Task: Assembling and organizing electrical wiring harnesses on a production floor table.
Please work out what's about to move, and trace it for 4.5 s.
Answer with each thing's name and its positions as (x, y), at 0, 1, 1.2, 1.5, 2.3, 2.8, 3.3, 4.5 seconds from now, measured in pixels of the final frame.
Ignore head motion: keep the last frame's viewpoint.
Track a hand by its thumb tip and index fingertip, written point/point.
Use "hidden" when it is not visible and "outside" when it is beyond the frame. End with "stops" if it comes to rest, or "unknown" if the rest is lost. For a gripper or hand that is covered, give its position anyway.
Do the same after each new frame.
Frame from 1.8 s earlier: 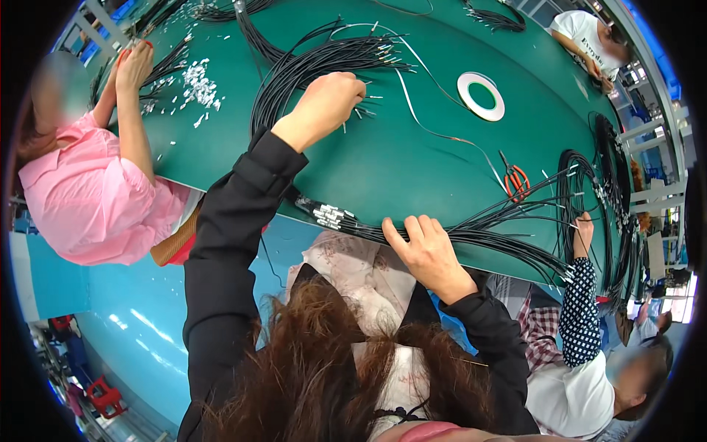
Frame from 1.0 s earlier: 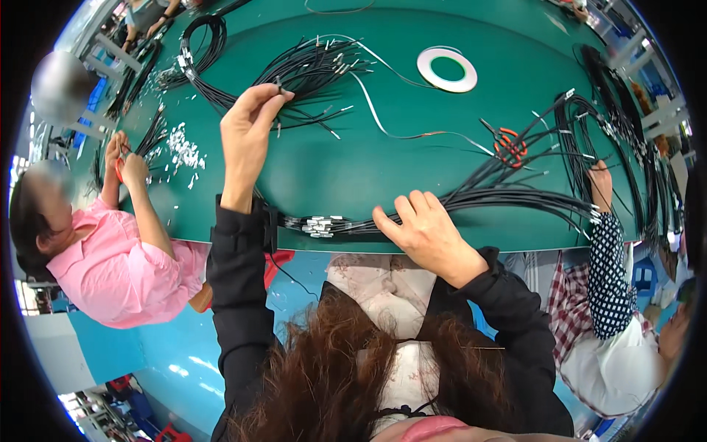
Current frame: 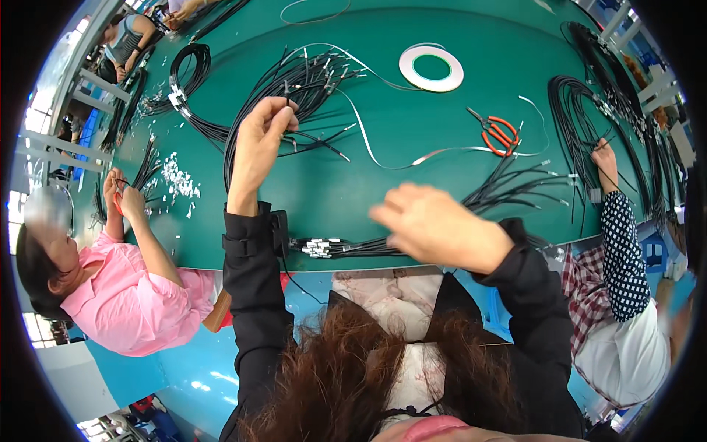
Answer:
black wiring harness with white labels: (318, 248) (340, 257) (342, 258) (352, 253) (332, 250) (336, 243) (307, 247) (366, 78)
left hand: (289, 112)/(293, 111) (310, 145)/(307, 138) (294, 132)/(287, 124) (281, 138)/(267, 124) (235, 152)/(218, 146) (188, 163)/(176, 157) (167, 175)/(160, 167) outside
right hand: (403, 226)/(389, 211) (357, 66)/(353, 60) (345, 57)/(341, 51) (348, 55)/(345, 50) (335, 25)/(310, 19) (311, 47)/(295, 34) (390, 269)/(382, 242) (519, 184)/(543, 180)

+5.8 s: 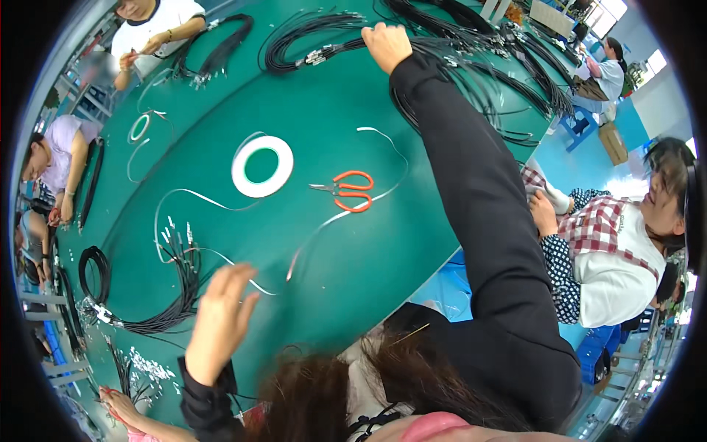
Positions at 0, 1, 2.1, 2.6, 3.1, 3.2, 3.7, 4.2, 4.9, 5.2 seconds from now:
black wiring harness with white labels: (317, 56) (323, 75) stops
left hand: (254, 294)/(253, 271) (360, 349)/(351, 354) (358, 340)/(355, 341) (362, 337)/(357, 333) (366, 339)/(362, 334) (367, 341)/(363, 336) (368, 341)/(361, 340) (368, 339)/(360, 338) (368, 340)/(360, 339) (364, 347)/(357, 347)
right hand: (377, 40)/(379, 39) (425, 240)/(428, 236) (449, 248)/(450, 246) (469, 246)/(464, 243) stops

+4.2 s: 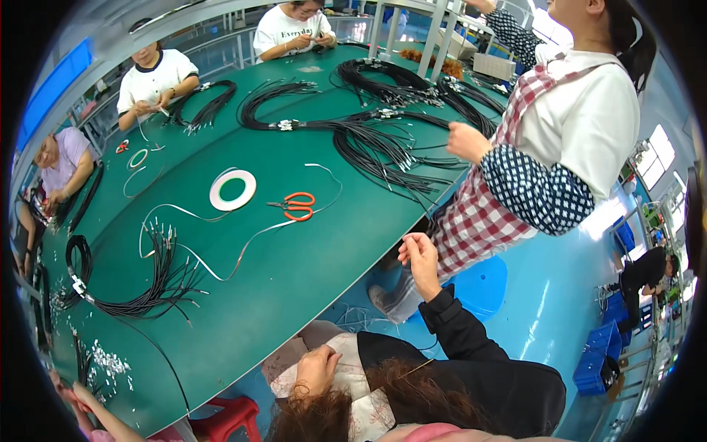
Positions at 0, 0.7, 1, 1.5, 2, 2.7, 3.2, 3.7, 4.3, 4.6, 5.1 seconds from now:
left hand: (339, 355)/(331, 356) (340, 359)/(331, 358) (336, 362)/(328, 363) (337, 371)/(332, 370) (353, 373)/(348, 371) (338, 364)/(329, 356) (272, 339)/(273, 340) (254, 318)/(250, 326) (284, 273)/(304, 285) (300, 245)/(322, 259) (264, 259)/(294, 263)
right hand: (410, 238)/(404, 239) (360, 273)/(356, 280) (329, 319)/(329, 320) (341, 333)/(341, 332) (347, 346)/(346, 344) (338, 340)/(335, 338) (310, 308)/(308, 308) (303, 277)/(308, 281) (293, 281)/(302, 289) (313, 267)/(324, 266) (302, 275)/(313, 265)

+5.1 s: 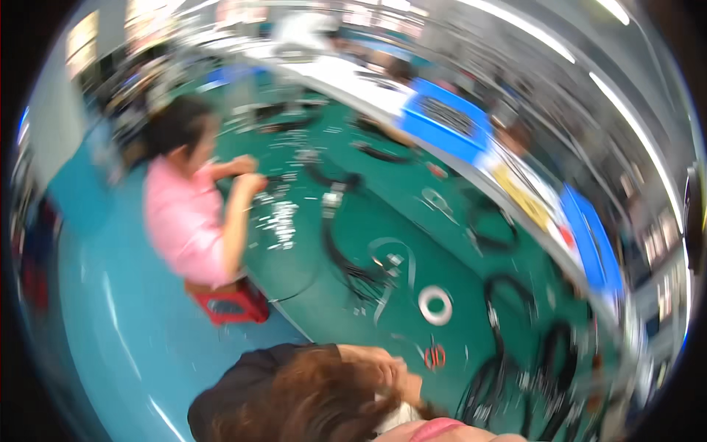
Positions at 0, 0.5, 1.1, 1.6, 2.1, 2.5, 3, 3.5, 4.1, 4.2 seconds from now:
white work glove: hidden (627, 317) (627, 317) (627, 317) (627, 317) (627, 317) (625, 337) (542, 397) (592, 422) (586, 417)
left hand: (398, 355)/(399, 369) (400, 362)/(398, 376) (409, 382)/(401, 389) (404, 379)/(402, 379) (413, 381)/(417, 376) (407, 378)/(413, 374) (407, 376)/(413, 372) (410, 373)/(412, 370) stops
right hand: (391, 372)/(398, 376) (391, 376)/(398, 381) (387, 389)/(393, 397) (457, 385)/(459, 391) (586, 352)/(589, 352) (616, 342)/(623, 337) (621, 346)/(627, 344) (527, 408)/(532, 405) (572, 422)/(576, 421) (561, 422)/(565, 420)

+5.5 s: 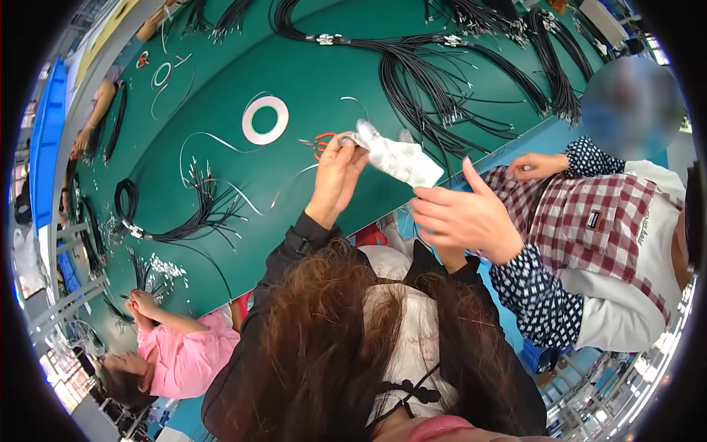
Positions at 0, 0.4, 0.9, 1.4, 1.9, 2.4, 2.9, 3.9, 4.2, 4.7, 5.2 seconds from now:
white work glove: (395, 158) (407, 166) (484, 227) (484, 227) (484, 227) hidden hidden hidden hidden hidden hidden
left hand: (349, 143)/(357, 136) (364, 135)/(372, 126) (334, 166)/(339, 166) (356, 163)/(363, 169) (396, 211)/(385, 217) (440, 222)/(433, 220) (446, 235)/(438, 230) (446, 223)/(438, 223) (456, 241)/(448, 235) (452, 255)/(446, 248) (451, 230)/(437, 231)
right hand: (463, 182)/(432, 180) (436, 181)/(422, 178) (404, 203)/(390, 199) (428, 243)/(428, 244) (432, 267)/(430, 272) (456, 279)/(454, 281) (439, 290)/(437, 291) (434, 296)/(429, 299) (436, 298)/(433, 299) (434, 296)/(433, 297) (444, 279)/(443, 279)

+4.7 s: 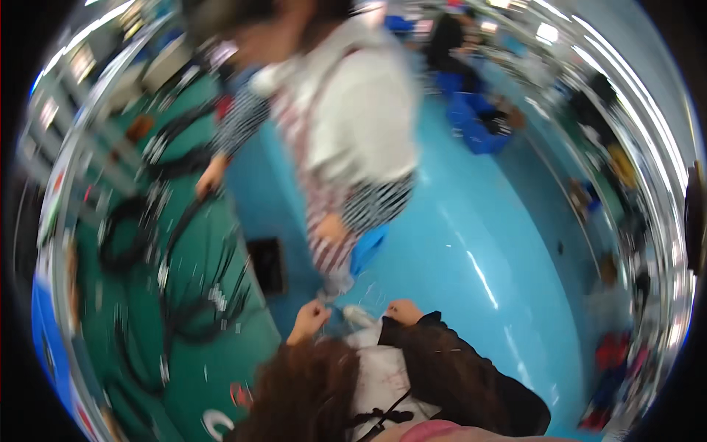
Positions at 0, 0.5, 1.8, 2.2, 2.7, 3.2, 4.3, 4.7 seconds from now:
left hand: (329, 310)/(323, 317) (304, 314)/(305, 326) (251, 321)/(257, 320) (241, 319)/(249, 312) (237, 321)/(241, 317) (239, 301)/(241, 302) (233, 295)/(236, 294) (229, 317)/(233, 313)
right hand: (387, 311)/(390, 309) (368, 304)/(370, 302) (254, 281)/(247, 278) (271, 313)/(274, 308) (258, 311)/(267, 304) (255, 287)/(264, 278) (254, 285)/(264, 275) (245, 283)/(260, 288)

